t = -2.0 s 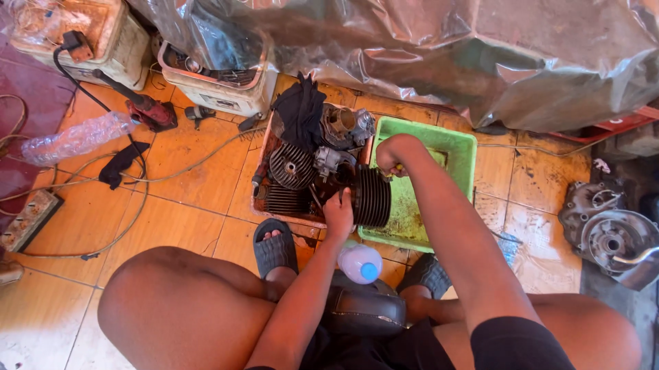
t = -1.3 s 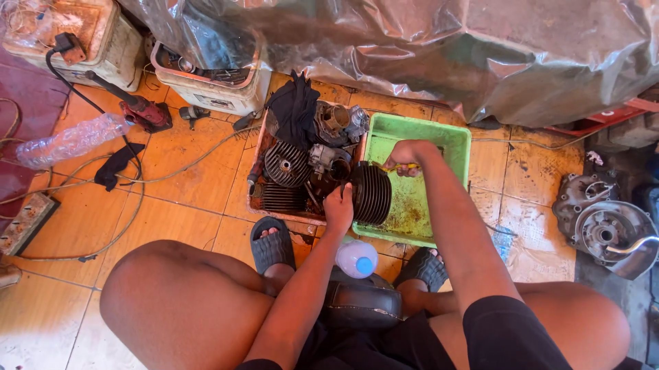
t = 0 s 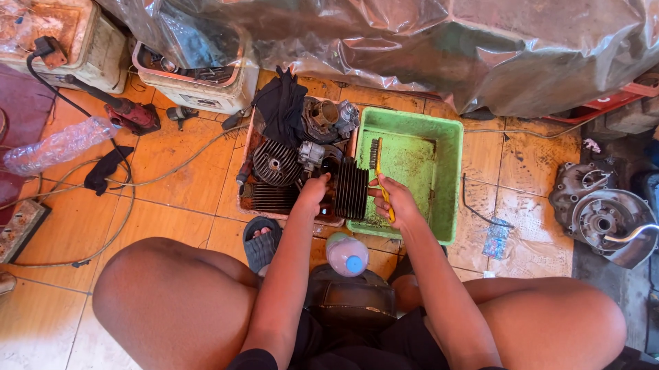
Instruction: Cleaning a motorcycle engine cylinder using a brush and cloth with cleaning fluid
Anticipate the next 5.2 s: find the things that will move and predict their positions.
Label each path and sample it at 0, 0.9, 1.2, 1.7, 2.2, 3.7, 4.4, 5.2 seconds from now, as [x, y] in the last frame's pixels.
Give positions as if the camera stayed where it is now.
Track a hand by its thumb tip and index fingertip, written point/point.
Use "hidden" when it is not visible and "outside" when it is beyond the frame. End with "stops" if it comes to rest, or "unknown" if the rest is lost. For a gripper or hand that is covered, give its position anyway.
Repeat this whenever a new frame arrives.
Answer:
yellow-handled wire brush: [382, 181] [374, 192] [368, 180] [368, 189] [365, 155] [356, 146] [408, 186] [395, 167]
left hand: [330, 171]/[326, 179] [324, 171]/[323, 190] [330, 173]/[326, 194] [327, 173]/[330, 192] [332, 176]/[331, 196] [333, 176]/[336, 192] [331, 175]/[331, 198] [322, 179]/[329, 192]
right hand: [381, 174]/[373, 184] [384, 224]/[379, 210] [371, 218]/[374, 192] [376, 226]/[376, 204] [370, 165]/[376, 170] [355, 161]/[361, 164] [417, 193]/[402, 178] [357, 255]/[354, 230]

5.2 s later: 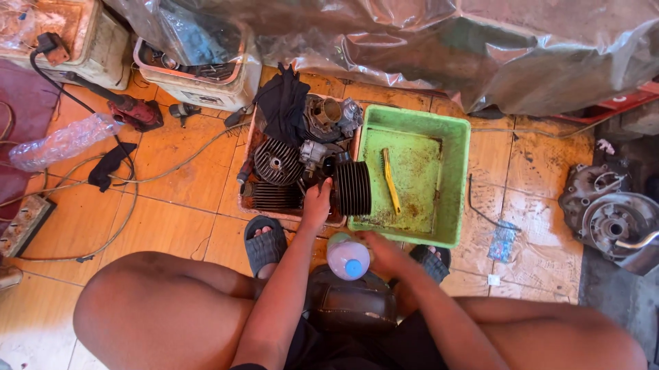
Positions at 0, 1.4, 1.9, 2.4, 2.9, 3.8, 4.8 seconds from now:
dark finned engine cylinder: [351, 188] [360, 179] [390, 201] [385, 200] [387, 199] [374, 191] [339, 197]
plastic bottle with blue cap: [348, 257] [455, 207] [464, 230] [444, 228] [448, 224] [452, 194] [409, 204]
left hand: [326, 181]/[332, 194] [337, 173]/[340, 188] [386, 190]/[379, 207] [392, 201]/[390, 218] [400, 212]/[394, 213] [369, 175]/[360, 194] [350, 192]/[342, 200]
right hand: [359, 260]/[357, 234] [474, 229]/[485, 208] [492, 239]/[492, 231] [469, 234]/[472, 232] [472, 233]/[476, 230] [454, 206]/[452, 186] [430, 213]/[428, 198]

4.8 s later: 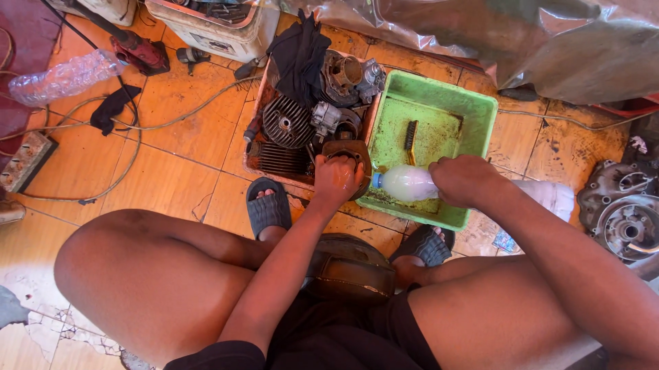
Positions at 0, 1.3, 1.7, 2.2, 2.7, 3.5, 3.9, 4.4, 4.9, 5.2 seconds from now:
dark finned engine cylinder: [348, 168] [346, 169] [347, 170] [345, 170] [347, 170] [346, 169] [349, 172] [334, 172] stops
yellow-handled wire brush: [410, 149] [410, 149] [410, 149] [410, 149] [410, 149] [409, 152] [377, 138] [369, 140] [364, 151] [354, 156]
plastic bottle with blue cap: [420, 183] [399, 188] [399, 220] [362, 231] stops
left hand: [360, 164]/[351, 172] [351, 180]/[347, 174] [345, 178]/[344, 177] [344, 171]/[339, 172] [338, 166]/[324, 160] [339, 172]/[319, 159] [343, 174]/[325, 162] [325, 176]/[314, 151] [327, 167]/[310, 142] [328, 161]/[313, 141]
right hand: [442, 195]/[442, 179] [422, 195]/[421, 180] [406, 236]/[405, 209] [363, 238]/[360, 215] [397, 192]/[390, 190] [406, 169]/[417, 175] [382, 160]/[379, 164] [366, 157]/[371, 160] [387, 180]/[383, 159] [381, 183]/[373, 172]

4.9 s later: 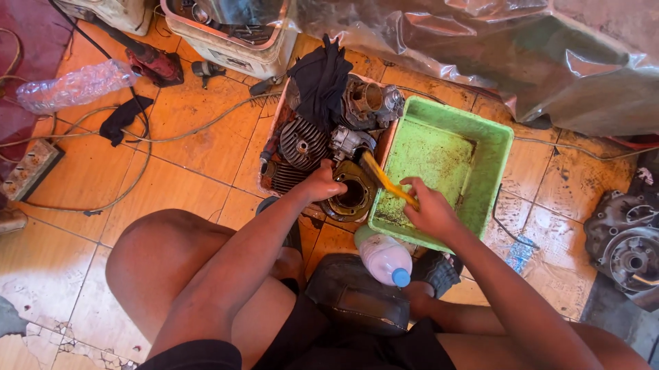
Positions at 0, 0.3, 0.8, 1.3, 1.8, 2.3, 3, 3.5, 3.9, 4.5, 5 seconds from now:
yellow-handled wire brush: [386, 180] [376, 186] [376, 183] [383, 194] [338, 214] [343, 213] [360, 171] [384, 192] [372, 185] [374, 226] [358, 213]
left hand: [345, 191]/[327, 162] [347, 186]/[330, 162] [354, 180]/[330, 164] [354, 179]/[329, 162] [354, 180]/[331, 184] [359, 184]/[332, 181] [355, 180]/[330, 168] [354, 181]/[330, 168] [354, 180]/[331, 168] [354, 179]/[333, 167] [340, 156]/[328, 158]
right hand: [406, 208]/[403, 187] [400, 212]/[392, 200] [405, 209]/[399, 201] [411, 221]/[404, 212] [366, 222]/[362, 217] [372, 222]/[368, 217] [375, 189]/[371, 182] [410, 207]/[407, 203] [387, 203]/[385, 197] [398, 236]/[394, 230] [382, 216]/[379, 207]

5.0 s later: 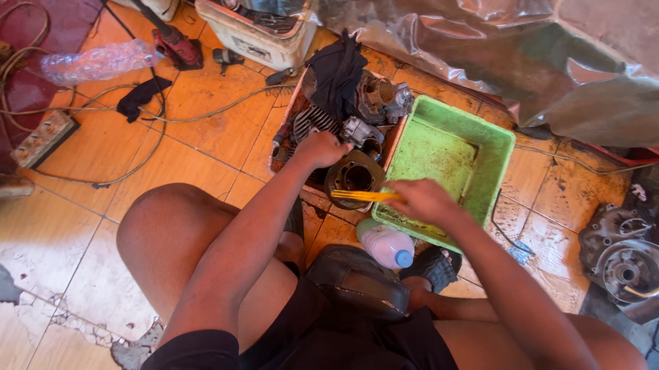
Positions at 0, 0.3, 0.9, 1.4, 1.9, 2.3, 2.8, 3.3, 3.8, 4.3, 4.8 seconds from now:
yellow-handled wire brush: [366, 195] [372, 152] [359, 145] [364, 155] [408, 187] [394, 147] [388, 162] [396, 129] stops
black cloth rag: [338, 74] [338, 74] [338, 74] [338, 74] [338, 74] [338, 74] [338, 74] [336, 71] [384, 170] [403, 165] [399, 160]
left hand: [349, 145]/[337, 148] [342, 143]/[343, 142] [334, 149]/[336, 152] [321, 106]/[337, 122] [350, 162]/[351, 158] [350, 159]/[348, 158] [345, 157]/[345, 158] [328, 110]/[324, 107] [394, 127]/[405, 120] [409, 191]/[394, 163] [398, 138]/[403, 130]
right hand: [387, 203]/[385, 194] [399, 160]/[400, 153] [385, 142]/[379, 141] [386, 162]/[381, 157] [428, 193]/[424, 191] [401, 163]/[399, 165] [388, 132]/[394, 130] [344, 78]/[355, 71] [400, 159]/[390, 153] [404, 163]/[406, 153] [386, 174]/[407, 160]

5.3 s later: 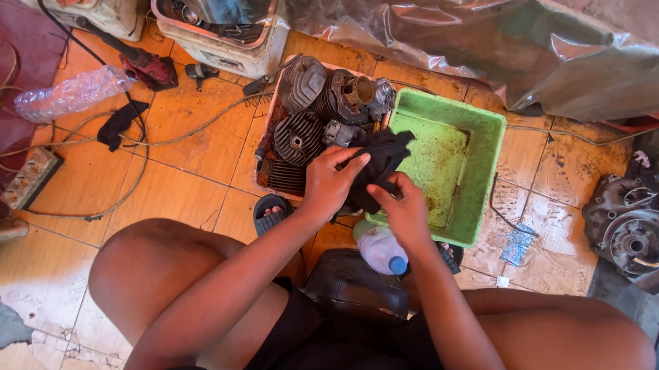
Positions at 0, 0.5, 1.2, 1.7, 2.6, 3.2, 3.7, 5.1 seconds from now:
black cloth rag: [378, 166] [405, 174] [403, 173] [384, 177] [397, 166] [460, 168] [378, 191] [370, 213]
left hand: [367, 155]/[365, 145] [370, 155]/[350, 137] [373, 153]/[401, 165] [382, 131]/[409, 145] [423, 175]/[432, 161] [428, 244]/[445, 206] [349, 104]/[357, 98] [345, 205]/[307, 177]
right hand: [368, 189]/[380, 190] [448, 211]/[449, 205] [449, 178]/[392, 191] [381, 185]/[404, 161] [421, 200]/[422, 164] [477, 143]/[464, 144] [401, 155]/[393, 180] [391, 228]/[363, 213]

